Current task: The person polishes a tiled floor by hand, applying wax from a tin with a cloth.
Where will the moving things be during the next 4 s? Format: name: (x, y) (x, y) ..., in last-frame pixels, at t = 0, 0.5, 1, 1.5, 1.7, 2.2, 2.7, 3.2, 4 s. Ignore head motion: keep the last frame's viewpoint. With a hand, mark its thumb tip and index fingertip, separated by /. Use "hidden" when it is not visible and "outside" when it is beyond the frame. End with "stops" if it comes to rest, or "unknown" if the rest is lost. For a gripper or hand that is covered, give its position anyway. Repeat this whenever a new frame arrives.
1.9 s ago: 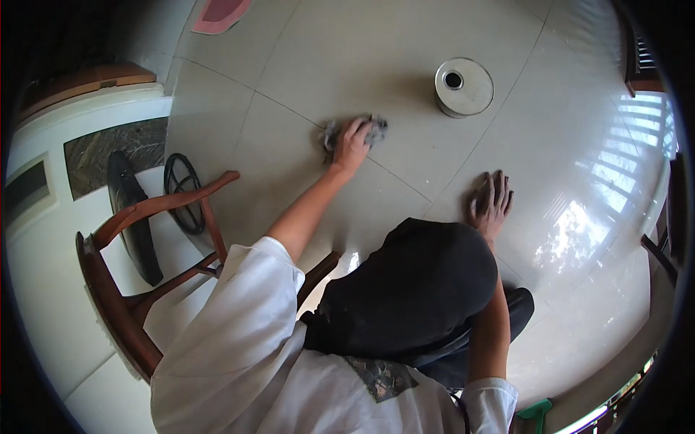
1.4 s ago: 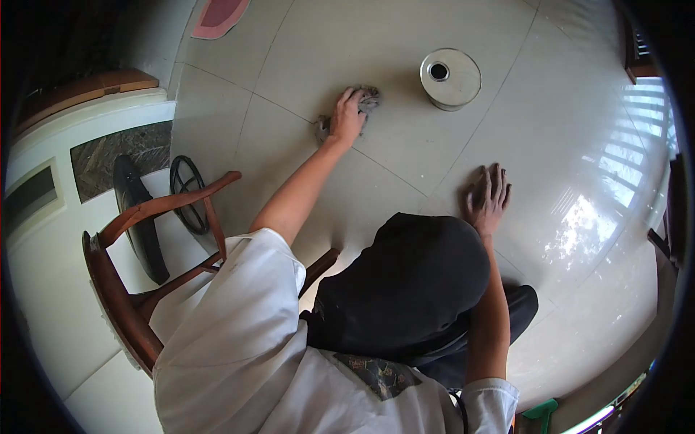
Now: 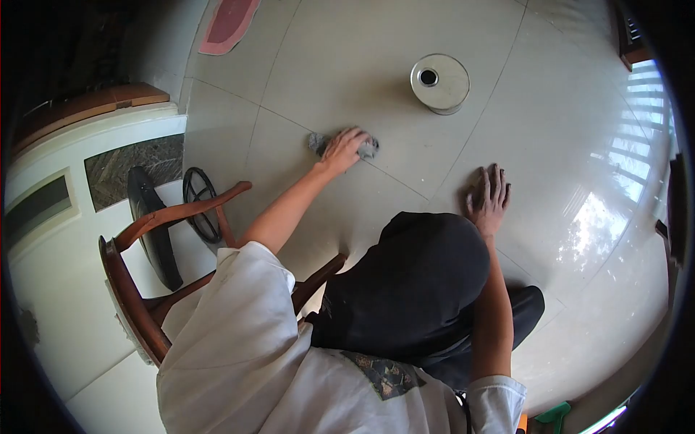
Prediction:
grey cloth rag: (343, 144) (346, 125) (380, 156) (349, 149) (366, 135) (392, 161) (377, 166) (381, 169) (331, 136)
left hand: (356, 151)/(367, 140) (360, 123)/(364, 106) (409, 159)/(421, 147) (345, 153)/(351, 138) (365, 141)/(368, 123) (403, 192)/(412, 175) (406, 202)/(409, 188) (408, 200)/(405, 181) (351, 148)/(352, 133)

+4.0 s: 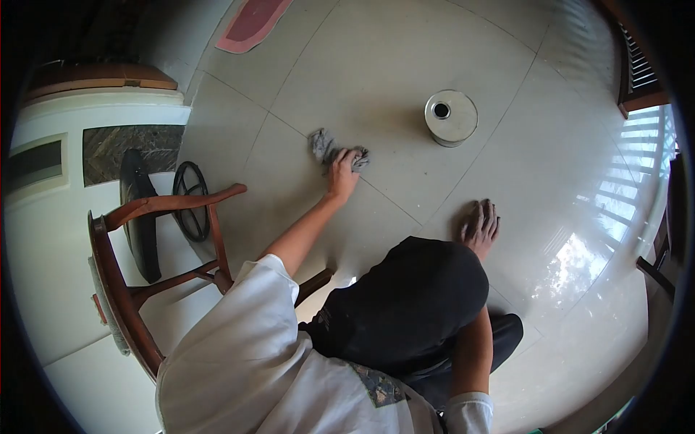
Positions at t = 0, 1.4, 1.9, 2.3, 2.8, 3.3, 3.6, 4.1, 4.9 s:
grey cloth rag: (337, 152) (346, 189) (356, 188) (358, 186) (467, 163) (586, 175) stops
green metal tin: (451, 118) (451, 118) (451, 118) (454, 118) (578, 312) (640, 312) (660, 279) (657, 264) (655, 263)
left hand: (354, 166)/(357, 153) (368, 207)/(369, 196) (395, 176)/(379, 165) (393, 174)/(379, 164) (499, 166)/(507, 145) (587, 190)/(594, 183) stops

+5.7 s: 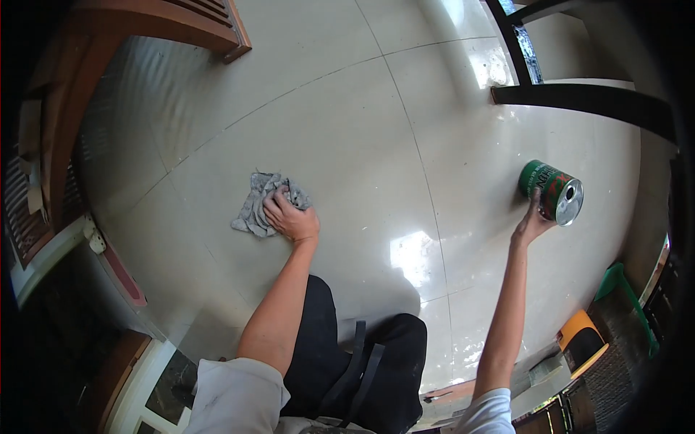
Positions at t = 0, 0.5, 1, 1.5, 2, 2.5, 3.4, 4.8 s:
grey cloth rag: (269, 203) (427, 61) (439, 48) (439, 55) (431, 60) stops
left hand: (295, 199)/(285, 189) (462, 33)/(454, 11) (468, 73)/(489, 67) (479, 63)/(496, 57) (478, 72)/(486, 66) (470, 78)/(479, 74) (468, 70)/(477, 68) (473, 73)/(486, 65)
right hand: (533, 189)/(559, 198) (441, 220)/(457, 203) stops

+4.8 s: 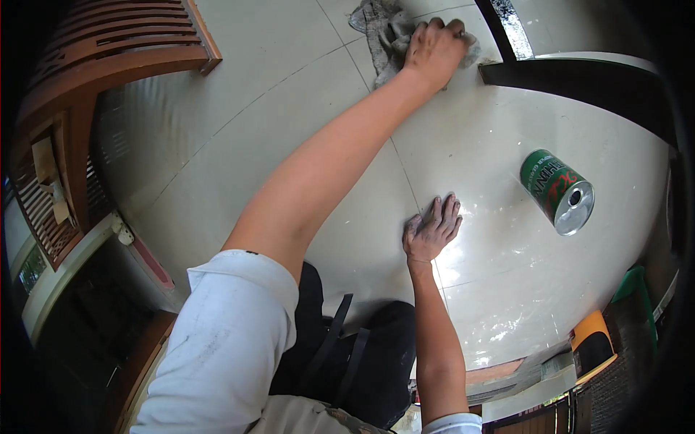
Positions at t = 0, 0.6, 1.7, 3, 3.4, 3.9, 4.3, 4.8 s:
grey cloth rag: (402, 41) (402, 29) (405, 28) (400, 21) (402, 27) (404, 24) stops
left hand: (453, 50)/(468, 39) (457, 39)/(472, 26) (460, 30)/(467, 24) (461, 36)/(462, 24) (467, 39)/(467, 18) (466, 30)/(465, 9) (467, 37)/(459, 23) (471, 37)/(467, 9)

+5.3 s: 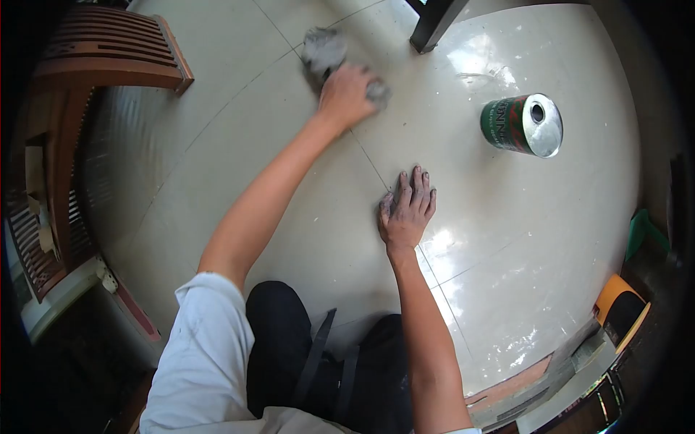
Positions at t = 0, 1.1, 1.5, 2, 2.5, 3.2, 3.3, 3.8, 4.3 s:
grey cloth rag: (337, 65) (342, 134) (373, 132) stops
green metal tin: (522, 125) (522, 125) (521, 123) (510, 33) (477, 20) (467, 25) (466, 24) (477, 21) (568, 99)
left hand: (377, 100)/(377, 83) (394, 141)/(389, 117) (429, 132)/(433, 102) stops
right hand: (391, 196)/(404, 173) (421, 192)/(465, 188) (491, 128)/(537, 123) (511, 57)/(523, 10) (487, 40)/outside (479, 44)/(466, 0) (479, 41)/outside (487, 42)/outside (545, 100)/(576, 105)

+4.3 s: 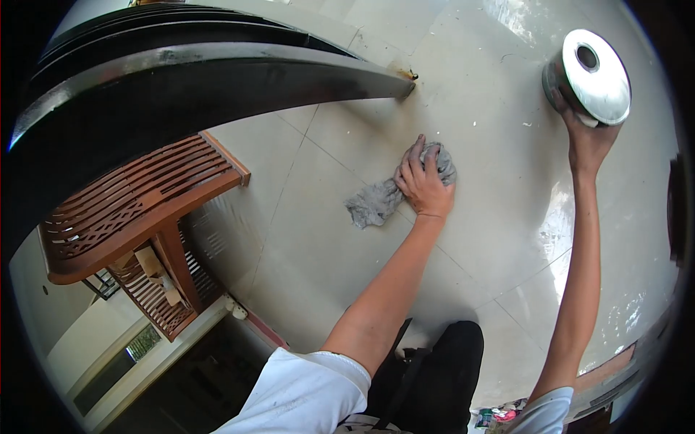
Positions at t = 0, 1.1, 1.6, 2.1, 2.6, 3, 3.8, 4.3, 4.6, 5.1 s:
grey cloth rag: (397, 189) (428, 182) (430, 205) (472, 212) (466, 209) (485, 100) (384, 61) (431, 106) (417, 99) (417, 101)
green metal tin: (586, 79) (586, 113) stops
left hand: (443, 172)/(437, 148) (475, 169)/(459, 141) (382, 202)/(369, 195) (398, 152)/(395, 145) (387, 140)/(369, 120) stops
right hand: (556, 96)/(602, 80) (524, 191)/(539, 172) (527, 194)/(538, 173) (527, 191)/(537, 173) (540, 237)/(552, 224) (492, 100)/(504, 76) (373, 48)/(355, 41) (437, 88)/(422, 77) (423, 75)/(415, 68) (407, 60)/(400, 56)

